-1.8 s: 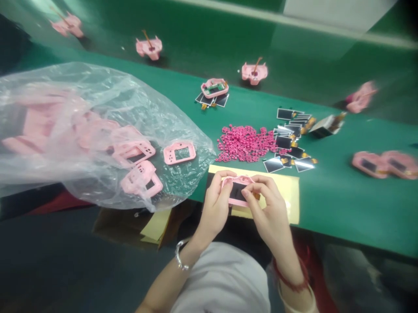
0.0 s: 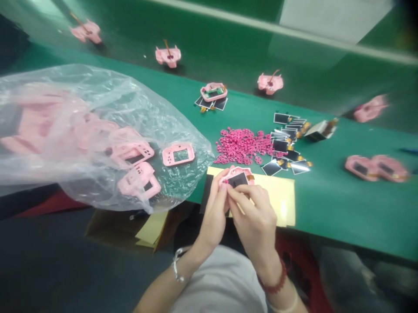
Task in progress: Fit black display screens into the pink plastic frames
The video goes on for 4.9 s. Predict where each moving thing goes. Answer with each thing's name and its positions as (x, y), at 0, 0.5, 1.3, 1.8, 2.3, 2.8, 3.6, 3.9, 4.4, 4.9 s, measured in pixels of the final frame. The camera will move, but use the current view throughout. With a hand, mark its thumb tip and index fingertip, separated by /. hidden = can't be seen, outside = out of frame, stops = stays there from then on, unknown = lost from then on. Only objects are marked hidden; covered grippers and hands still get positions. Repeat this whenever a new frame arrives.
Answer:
pink plastic frame with screen: (236, 180) (243, 188) (349, 204) stops
pink plastic frame: (178, 155) (178, 155) (178, 165) (236, 198) (243, 203) (242, 206) (239, 207) (242, 206) (230, 195) (231, 183)
black display screen: (272, 168) (272, 168) (270, 168) (278, 188) (245, 201) (240, 206) (242, 206) (241, 205) (231, 195) (233, 180)
left hand: (224, 181)/(229, 170) (227, 187)/(235, 175) (203, 171)/(201, 167) (224, 183)/(230, 189) (233, 186)/(242, 189) (236, 186)/(243, 190) (238, 194)/(235, 195) (236, 198)/(238, 197) (219, 185)/(220, 185) (218, 183)/(222, 174)
right hand: (234, 195)/(224, 189) (238, 209)/(231, 199) (277, 175)/(267, 164) (287, 186)/(282, 177) (255, 204)/(247, 198) (249, 207)/(243, 199) (251, 199)/(239, 197) (244, 196)/(239, 200) (260, 160)/(262, 159) (243, 192)/(239, 191)

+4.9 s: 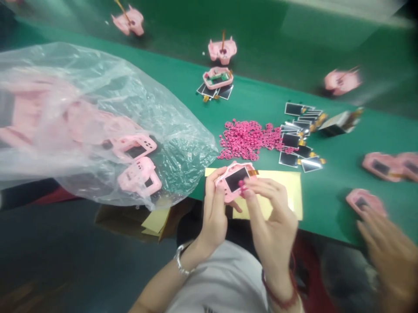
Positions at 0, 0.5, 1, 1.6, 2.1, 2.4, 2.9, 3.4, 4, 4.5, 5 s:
pink plastic frame: (235, 181) (236, 185) (233, 190) (216, 167) (231, 176) (241, 186) (241, 186) (241, 186) (291, 185) (396, 220) (390, 219)
pink plastic frame: (135, 147) (135, 147) (135, 147) (135, 147) (135, 147) (135, 147) (135, 147) (135, 147) (135, 147) (176, 155) (209, 161)
pink plastic frame: hidden hidden hidden hidden hidden hidden hidden hidden (120, 129) (133, 121) (168, 117)
black display screen: (237, 179) (237, 183) (234, 187) (217, 165) (232, 176) (241, 186) (241, 187) (240, 186) (288, 185) (330, 199) (389, 219)
left hand: (220, 181)/(225, 171) (222, 196)/(222, 178) (221, 210)/(215, 189) (206, 168)/(204, 160) (223, 169)/(226, 162) (235, 176)/(241, 173) (237, 177)/(243, 174) (235, 178)/(242, 175) (213, 174)/(218, 165) (166, 142)/(155, 139) (194, 165)/(205, 154)
right hand: (248, 193)/(244, 191) (228, 199)/(234, 201) (223, 211)/(228, 211) (233, 186)/(233, 175) (264, 185)/(264, 185) (249, 189)/(249, 192) (251, 190)/(249, 194) (247, 189)/(247, 188) (296, 184)/(307, 175) (343, 185)/(353, 167) (319, 174)/(315, 167)

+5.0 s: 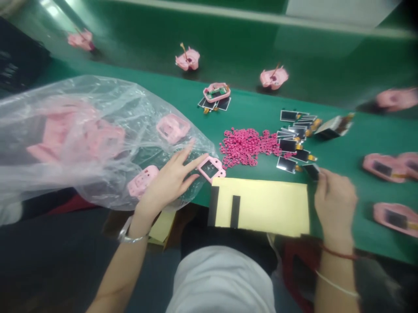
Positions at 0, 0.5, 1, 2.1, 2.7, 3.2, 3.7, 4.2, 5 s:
pink plastic frame: (211, 168) (207, 167) (179, 175) (243, 238) (239, 230) (240, 230) (241, 232) (244, 236) (247, 225)
black display screen: (312, 172) (269, 185) (271, 177) (239, 251) (235, 242) (238, 240) (235, 246) (260, 225) (243, 232)
left hand: (197, 171)/(207, 161) (217, 172)/(208, 159) (186, 178)/(186, 169) (231, 210)/(242, 205) (230, 206)/(241, 201) (233, 205)/(243, 202) (232, 203)/(240, 202) (249, 216)/(248, 213) (238, 203)/(248, 204)
right hand: (319, 177)/(315, 170) (278, 189)/(274, 183) (279, 180)/(275, 172) (258, 236)/(248, 233) (256, 232)/(244, 229) (258, 228)/(250, 225) (252, 235)/(243, 236) (268, 213)/(266, 205) (256, 227)/(250, 226)

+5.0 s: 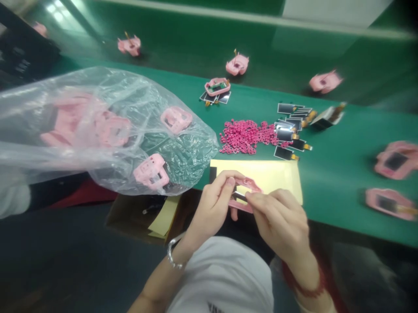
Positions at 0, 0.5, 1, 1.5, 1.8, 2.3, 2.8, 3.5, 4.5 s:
pink plastic frame: (244, 195) (242, 195) (244, 196) (242, 191) (242, 189) (232, 164) (235, 162) (223, 154) (238, 167)
black display screen: (240, 197) (238, 201) (244, 197) (244, 193) (244, 194) (233, 170) (238, 170) (224, 160) (240, 176)
left hand: (237, 179)/(246, 181) (235, 178)/(243, 181) (240, 178)/(244, 184) (242, 180)/(238, 180) (240, 180)/(237, 180) (224, 155)/(228, 158) (223, 159)/(233, 160) (218, 155)/(219, 152) (234, 163)/(239, 161)
right hand: (253, 203)/(247, 199) (251, 206)/(242, 202) (249, 199)/(247, 195) (252, 185)/(239, 177) (246, 184)/(238, 180) (259, 149)/(263, 154) (257, 171)/(259, 170) (243, 181)/(245, 175) (246, 171)/(245, 174)

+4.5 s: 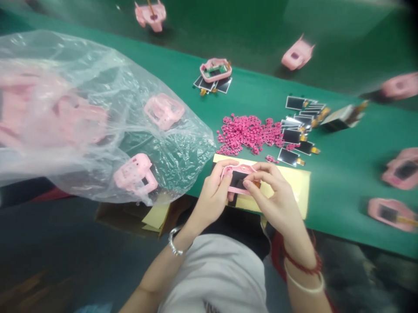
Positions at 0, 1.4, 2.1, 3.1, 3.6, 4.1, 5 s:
pink plastic frame: (239, 179) (347, 183) (356, 191) stops
pink plastic frame: (135, 175) (147, 174) (184, 162) (188, 170) (242, 211) (245, 212) (240, 212)
pink plastic frame: hidden (151, 188) (215, 213) stops
black display screen: (239, 180) hidden (355, 191) stops
black display screen: (288, 156) (288, 156) (289, 156) (283, 181) (241, 215) stops
left hand: (233, 171)/(239, 167) (154, 160)/(152, 139) (178, 164)/(164, 178) (212, 171)/(208, 164) (233, 191)/(242, 184) (239, 191)/(247, 191) (242, 199)/(234, 198)
right hand: (247, 181)/(246, 184) (335, 183)/(344, 168) (286, 163)/(296, 153) (290, 183)/(283, 178) (258, 216)/(249, 210) (259, 213)/(252, 209) (251, 201)/(237, 191)

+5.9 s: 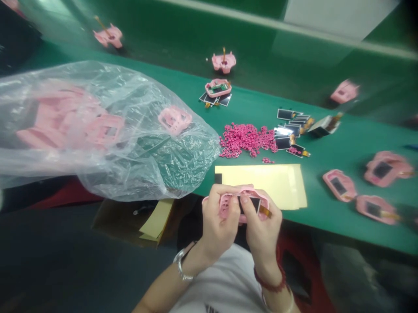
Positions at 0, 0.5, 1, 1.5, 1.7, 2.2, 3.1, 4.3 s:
pink plastic frame: (244, 205) (240, 205) (230, 190) (236, 191) (237, 192) (239, 198) (184, 178) (245, 188)
black display screen: (248, 205) (246, 204) (231, 190) (236, 191) (238, 191) (241, 198) (188, 177) (245, 189)
left hand: (237, 195)/(241, 191) (233, 196)/(234, 192) (214, 178)/(220, 178) (222, 177)/(232, 179) (228, 182)/(238, 184) (230, 194)/(240, 188) (176, 172)/(172, 168) (240, 178)/(244, 178)
right hand: (242, 194)/(239, 196) (240, 197)/(236, 197) (265, 163)/(262, 162) (244, 201)/(238, 197) (237, 206)/(224, 199) (231, 215)/(224, 214) (236, 176)/(234, 165) (252, 189)/(252, 193)

